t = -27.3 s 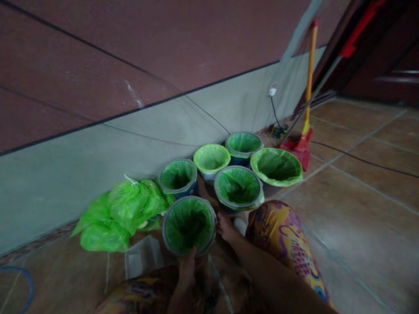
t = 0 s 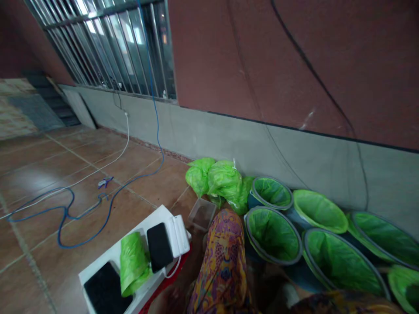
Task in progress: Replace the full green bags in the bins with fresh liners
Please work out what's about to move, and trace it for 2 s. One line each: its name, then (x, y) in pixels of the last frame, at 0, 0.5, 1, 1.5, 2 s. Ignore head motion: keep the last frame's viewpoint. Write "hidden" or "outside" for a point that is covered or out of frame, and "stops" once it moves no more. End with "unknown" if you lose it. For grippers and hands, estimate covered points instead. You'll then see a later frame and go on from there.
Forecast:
black phone with charging cable: (159, 246) (159, 246) (161, 245) (170, 232) (225, 224)
white power bank: (177, 235) (178, 237) (181, 236) (200, 230) hidden

